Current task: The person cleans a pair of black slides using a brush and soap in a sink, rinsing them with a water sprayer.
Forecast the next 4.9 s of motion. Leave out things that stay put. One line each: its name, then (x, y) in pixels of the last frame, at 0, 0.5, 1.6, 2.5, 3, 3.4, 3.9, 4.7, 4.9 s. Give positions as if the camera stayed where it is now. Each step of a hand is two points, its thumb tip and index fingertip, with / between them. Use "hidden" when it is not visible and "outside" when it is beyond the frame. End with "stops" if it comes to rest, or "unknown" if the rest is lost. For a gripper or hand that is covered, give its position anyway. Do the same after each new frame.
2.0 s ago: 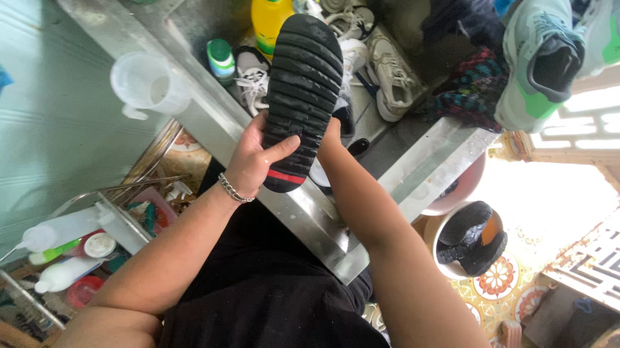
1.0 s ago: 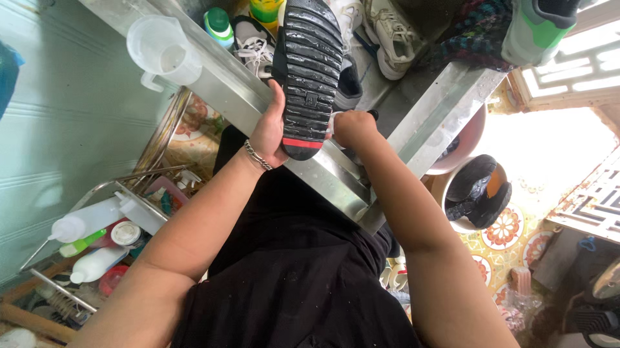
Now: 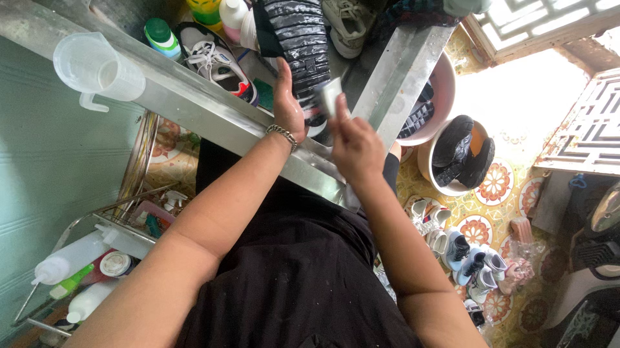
black slide sandal with red stripe: (300, 53) (294, 49) (313, 52) (317, 55) (338, 59) (328, 138) (336, 145) stops
white scrub brush: (331, 99) (314, 107) (317, 101) (342, 82) (317, 101) (349, 125) (331, 145) (379, 91) (353, 110)
left hand: (276, 63)/(299, 55) (271, 61)/(299, 55) (288, 72)/(304, 64) (291, 75)/(303, 67) (303, 70)/(331, 81) (315, 117)/(339, 145) (320, 126)/(340, 148) (323, 131)/(341, 155) (322, 131)/(340, 155)
right hand: (328, 126)/(334, 98) (321, 133)/(325, 104) (324, 125)/(330, 97) (332, 110)/(342, 81) (338, 123)/(336, 96) (361, 150)/(355, 128) (357, 170)/(346, 145) (381, 113)/(376, 115) (366, 132)/(360, 115)

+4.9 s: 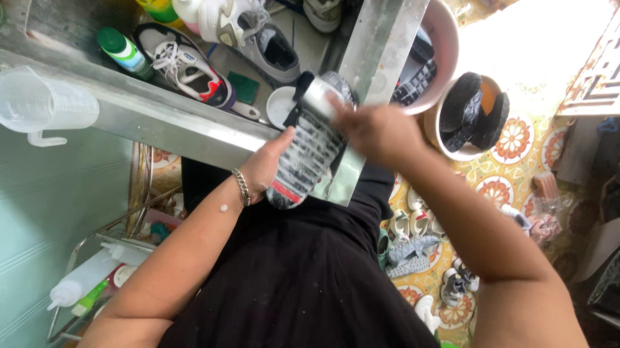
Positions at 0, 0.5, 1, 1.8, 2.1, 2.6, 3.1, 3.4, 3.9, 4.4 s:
black slide sandal with red stripe: (310, 142) (309, 140) (311, 136) (311, 138) (310, 136) (309, 140) (309, 136) (309, 134) (319, 126) (305, 101)
white scrub brush: (322, 99) (326, 117) (357, 96) (315, 109) (310, 101) (322, 83) (342, 88) (343, 106) (306, 170) (393, 91)
left hand: (291, 127)/(318, 148) (288, 124)/(316, 148) (289, 124)/(317, 148) (290, 123)/(315, 143) (289, 121)/(313, 138) (289, 125)/(313, 140) (288, 124)/(310, 144) (287, 124)/(312, 138) (292, 122)/(319, 138) (278, 133)/(305, 130)
right hand: (340, 120)/(331, 102) (340, 147)/(335, 120) (359, 130)/(358, 100) (338, 131)/(331, 124) (336, 118)/(331, 116) (336, 111)/(332, 106) (354, 116)/(344, 94) (349, 135)/(345, 105) (331, 187)/(322, 156) (390, 114)/(389, 91)

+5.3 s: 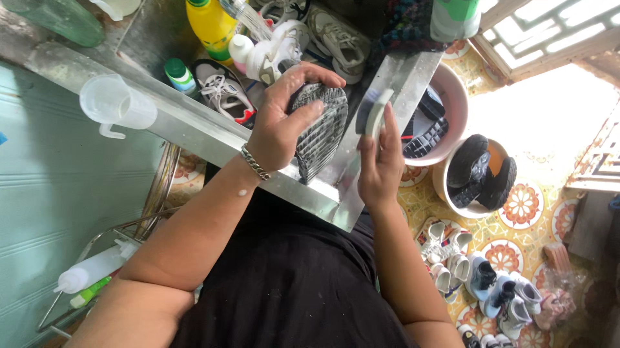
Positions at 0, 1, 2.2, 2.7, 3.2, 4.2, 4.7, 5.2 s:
black slide sandal with red stripe: (318, 128) (336, 129) (334, 125) (326, 122) (322, 120) (305, 118) (271, 145) (281, 177)
white scrub brush: (375, 114) (354, 125) (359, 119) (351, 131) (336, 145) (327, 161) (323, 169) (320, 169)
left hand: (328, 100)/(333, 86) (327, 82)/(350, 83) (332, 73)/(336, 86) (328, 96)/(323, 72) (324, 92)/(316, 68) (300, 86)/(287, 64) (246, 134)/(215, 128) (256, 194)/(223, 188)
right hand: (365, 137)/(391, 105) (347, 153)/(363, 121) (353, 139)/(367, 111) (347, 149)/(358, 120) (338, 162)/(344, 135) (335, 180)/(335, 152) (327, 193)/(327, 165) (326, 195)/(327, 168)

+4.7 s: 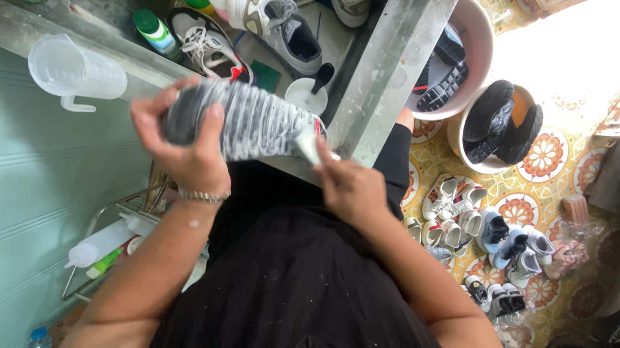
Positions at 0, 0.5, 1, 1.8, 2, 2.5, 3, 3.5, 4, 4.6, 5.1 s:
black slide sandal with red stripe: (247, 121) (262, 157) (272, 171) (272, 172) (259, 162) (269, 85) (249, 107) (225, 107) (226, 106) (236, 115) (255, 122)
white scrub brush: (310, 145) (311, 146) (321, 156) (373, 107) (318, 99) (282, 132) (321, 51) (259, 61) stops
black oval-headed brush: (323, 77) (323, 77) (323, 77) (323, 77) (323, 77) (323, 77) hidden hidden hidden (311, 56) (269, 116)
left hand: (216, 109)/(177, 104) (236, 178)/(197, 173) (254, 204)/(249, 190) (222, 222)/(238, 221) (199, 183)/(205, 191) (265, 151)/(258, 130) (226, 162)/(210, 147) (192, 142)/(194, 130) (223, 94)/(239, 87) (179, 92)/(256, 77) (232, 126)/(298, 89)
right hand: (317, 170)/(316, 140) (316, 173)/(317, 143) (329, 185)/(326, 152) (373, 126)/(380, 98) (308, 133)/(321, 109) (273, 152)/(286, 130) (303, 83)/(298, 70) (287, 55)/(282, 54) (320, 101)/(313, 88) (342, 95)/(336, 63) (298, 142)/(300, 127)

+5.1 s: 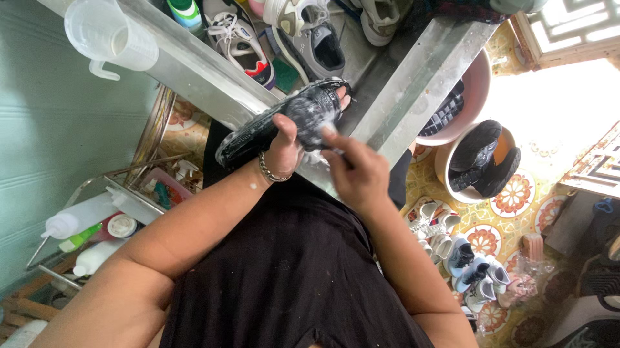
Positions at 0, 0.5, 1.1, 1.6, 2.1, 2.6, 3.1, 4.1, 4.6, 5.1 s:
black slide sandal with red stripe: (288, 121) (299, 118) (303, 116) (302, 111) (306, 118) (309, 111) (315, 107) (330, 111) (319, 115) (312, 77)
black oval-headed brush: (312, 121) (320, 103) (301, 136) (318, 118) (349, 103) (324, 135) (312, 127) (321, 139) (310, 131) (388, 88)
left hand: (269, 122)/(334, 96) (264, 122)/(334, 95) (249, 91)/(313, 74) (284, 86)/(307, 67) (284, 85)/(319, 69) (281, 83)/(315, 66) (284, 78)/(321, 60) (298, 80)/(332, 63) (264, 94)/(338, 79) (260, 58)/(294, 15)
right hand: (327, 150)/(334, 135) (344, 132)/(348, 119) (333, 155)/(331, 143) (342, 140)/(341, 128) (357, 131)/(357, 120) (349, 151)/(345, 137) (348, 144)/(344, 138) (346, 153)/(348, 147) (343, 149)/(342, 137) (360, 127)/(382, 101)

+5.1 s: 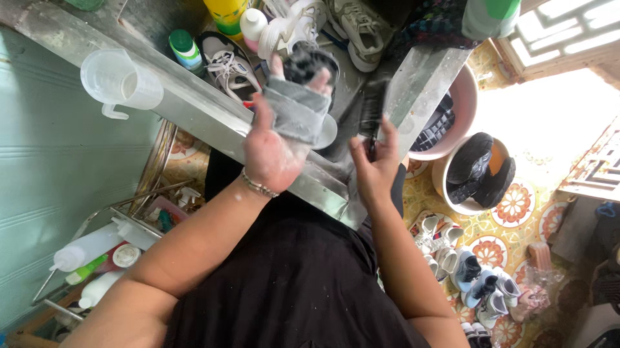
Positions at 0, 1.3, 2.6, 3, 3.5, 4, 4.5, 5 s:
black slide sandal with red stripe: (298, 106) (328, 66) (309, 35) (299, 35) (300, 38) (339, 51) (304, 33) (307, 38)
black oval-headed brush: (372, 108) (319, 93) (310, 89) (332, 99) (336, 99) (334, 77) (305, 100) (340, 70)
left hand: (249, 96)/(278, 54) (281, 55)/(326, 61) (264, 32)/(330, 43) (258, 21)/(323, 34) (257, 22)/(322, 26) (292, 29)/(340, 48) (261, 12)/(320, 28) (274, 8)/(317, 26)
right hand: (349, 146)/(367, 121) (328, 101)/(332, 81) (319, 123)/(323, 112) (337, 130)/(340, 118) (340, 132)/(344, 119) (329, 104)/(335, 88) (312, 125)/(317, 114) (342, 54)/(351, 39)

